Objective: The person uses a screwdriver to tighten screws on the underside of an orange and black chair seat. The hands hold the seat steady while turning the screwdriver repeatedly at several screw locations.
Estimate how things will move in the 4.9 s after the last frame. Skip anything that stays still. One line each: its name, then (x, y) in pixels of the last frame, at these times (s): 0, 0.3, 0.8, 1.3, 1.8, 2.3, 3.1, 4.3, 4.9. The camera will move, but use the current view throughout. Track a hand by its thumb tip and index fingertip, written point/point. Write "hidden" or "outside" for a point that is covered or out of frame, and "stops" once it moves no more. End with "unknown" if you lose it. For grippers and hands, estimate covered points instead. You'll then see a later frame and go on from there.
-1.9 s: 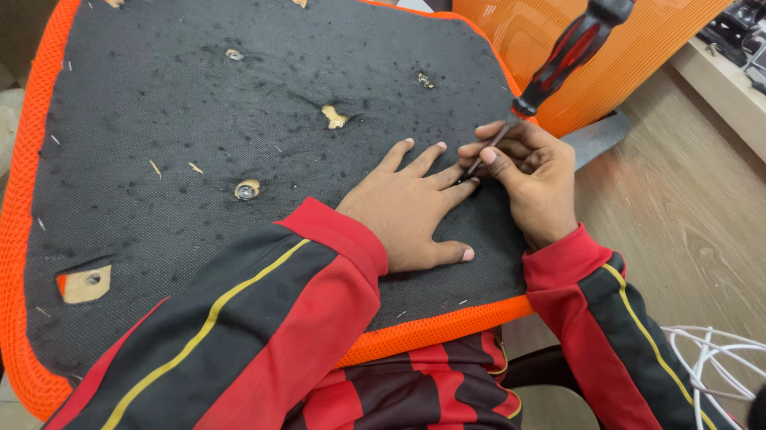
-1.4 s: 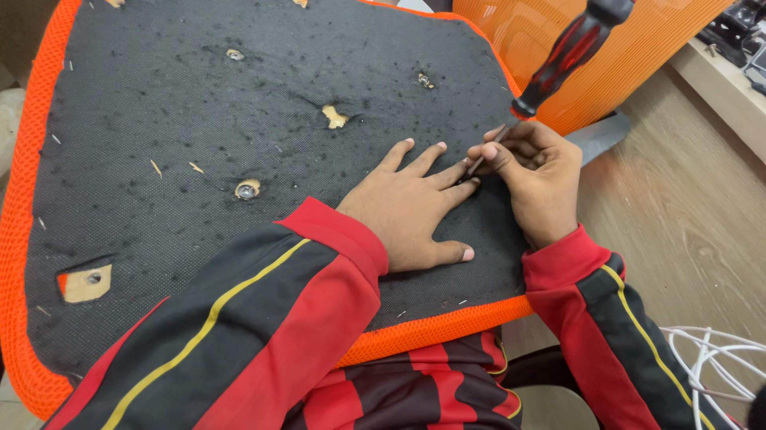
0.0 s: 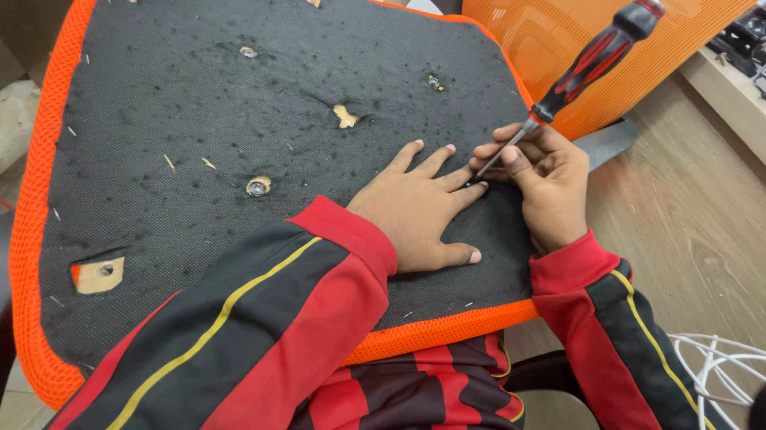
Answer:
red and black screwdriver: (561, 94) (563, 98) (560, 97) (566, 101) (569, 102) (580, 100) (603, 99) (579, 99) (595, 106)
right hand: (506, 149)/(502, 136) (507, 146)/(504, 135) (503, 151)/(497, 132) (501, 148)/(508, 139) (500, 149)/(508, 139) (509, 144)/(517, 136) (525, 138)/(533, 131) (511, 146)/(515, 137) (519, 143)/(524, 137)

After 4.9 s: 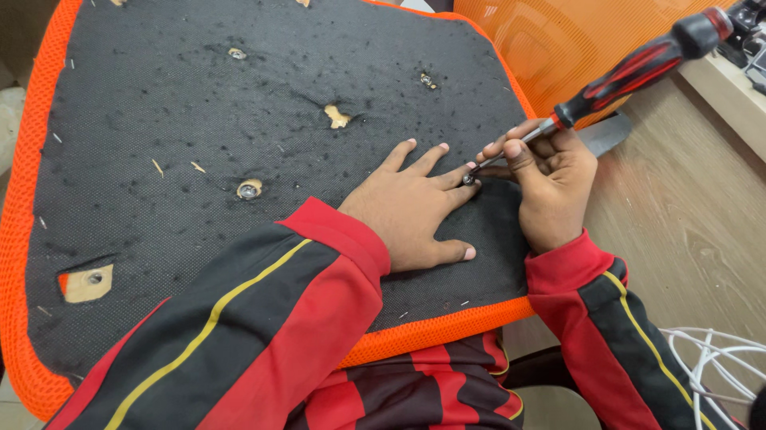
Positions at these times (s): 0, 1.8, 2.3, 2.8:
red and black screwdriver: (585, 103) (560, 96) (549, 96) (558, 96)
left hand: (469, 257)/(472, 182) (461, 233)/(467, 191) unknown
right hand: (510, 141)/(516, 135) (498, 147)/(500, 140) (492, 152)/(493, 141) (496, 146)/(501, 140)

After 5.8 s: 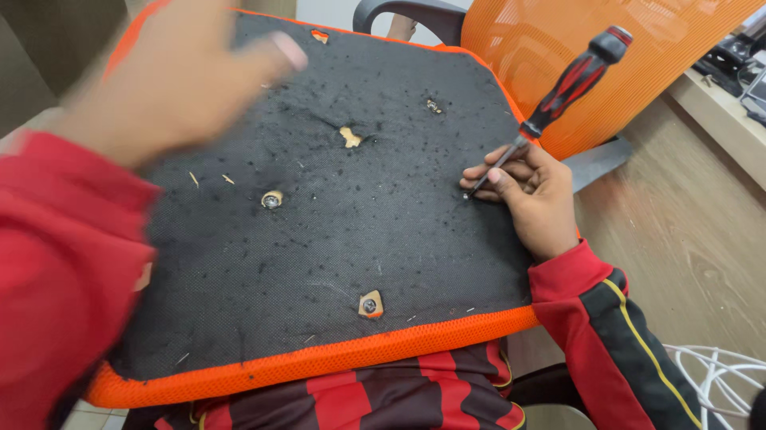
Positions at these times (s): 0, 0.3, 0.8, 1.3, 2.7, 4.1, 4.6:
left hand: (282, 86)/(248, 19) (448, 201)/(436, 146) (463, 193)/(454, 181) (469, 200)/(458, 185) (460, 197)/(455, 196) (487, 254)/(482, 183) (483, 255)/(481, 186)

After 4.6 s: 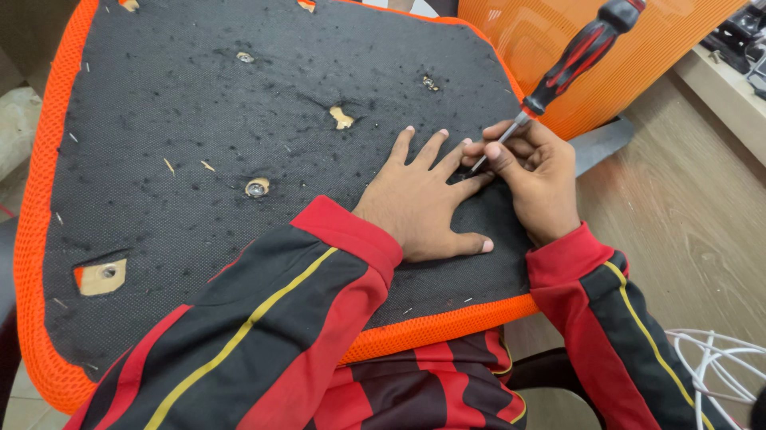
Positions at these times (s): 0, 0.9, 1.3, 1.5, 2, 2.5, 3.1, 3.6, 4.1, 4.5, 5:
red and black screwdriver: (549, 87) (546, 87) (548, 90) (541, 87) (553, 92) (577, 94) (559, 91) (564, 98) (575, 100) (579, 97) (585, 98)
left hand: (484, 247)/(483, 173) (500, 241)/(486, 175) (499, 242)/(485, 177) (496, 242)/(483, 177) (477, 236)/(476, 180) (484, 244)/(487, 183) (483, 249)/(484, 186) (468, 209)/(472, 205) (452, 184)/(459, 168) (472, 159)/(455, 158) (451, 150)/(439, 154)
right hand: (491, 146)/(490, 134) (493, 143)/(490, 131) (489, 145)/(496, 135) (496, 149)/(491, 130) (493, 145)/(499, 135) (514, 137)/(519, 127) (502, 144)/(505, 136) (502, 147)/(505, 137) (512, 141)/(513, 133) (518, 135)/(518, 129) (520, 132)/(525, 128)

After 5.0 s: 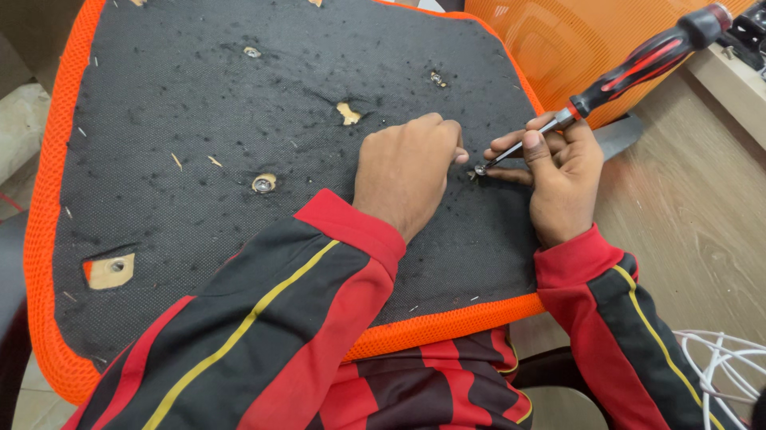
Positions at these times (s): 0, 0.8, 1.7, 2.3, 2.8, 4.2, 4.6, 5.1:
red and black screwdriver: (597, 94) (572, 92) (570, 92) (564, 89) (566, 91) (557, 85) stops
left hand: (459, 147)/(447, 150) (472, 199)/(465, 198) (469, 193)/(457, 188) (472, 194)/(460, 192) (472, 192)/(459, 184) (468, 193)/(460, 185) (467, 191)/(458, 185) (470, 188)/(469, 166)
right hand: (530, 129)/(535, 125) (510, 142)/(514, 133) (506, 143)/(510, 133) (502, 144)/(506, 131) (503, 140)/(504, 130) (500, 147)/(500, 124) (498, 145)/(504, 134) (503, 149)/(497, 127)

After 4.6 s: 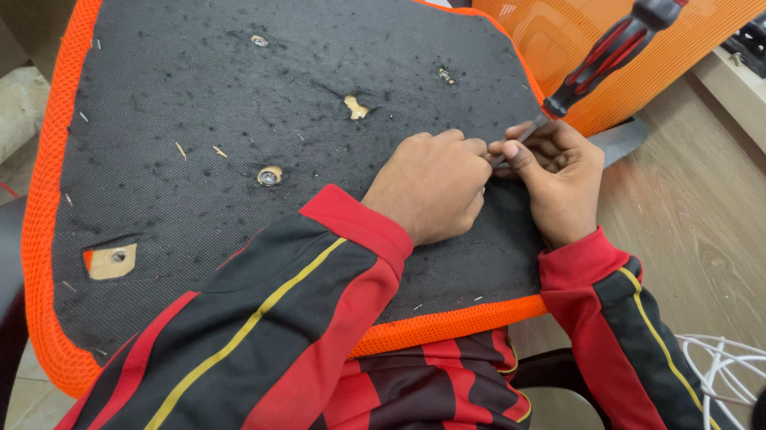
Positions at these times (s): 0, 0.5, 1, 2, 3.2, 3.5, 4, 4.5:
red and black screwdriver: (573, 88) (574, 86) (577, 90) (569, 84) (577, 87) (576, 80) (577, 91) (598, 151)
left hand: (476, 190)/(467, 184) (479, 188)/(479, 164) (476, 189)/(469, 184) (479, 185)/(478, 176) (473, 190)/(461, 187) (484, 192)/(468, 187) (496, 226)/(483, 220) (486, 215)/(479, 207)
right hand: (508, 145)/(514, 133) (514, 148)/(509, 126) (509, 142)/(516, 132) (513, 145)/(508, 129) (514, 148)/(513, 133) (519, 152)/(511, 129) (513, 151)/(511, 140) (498, 165)/(492, 130)

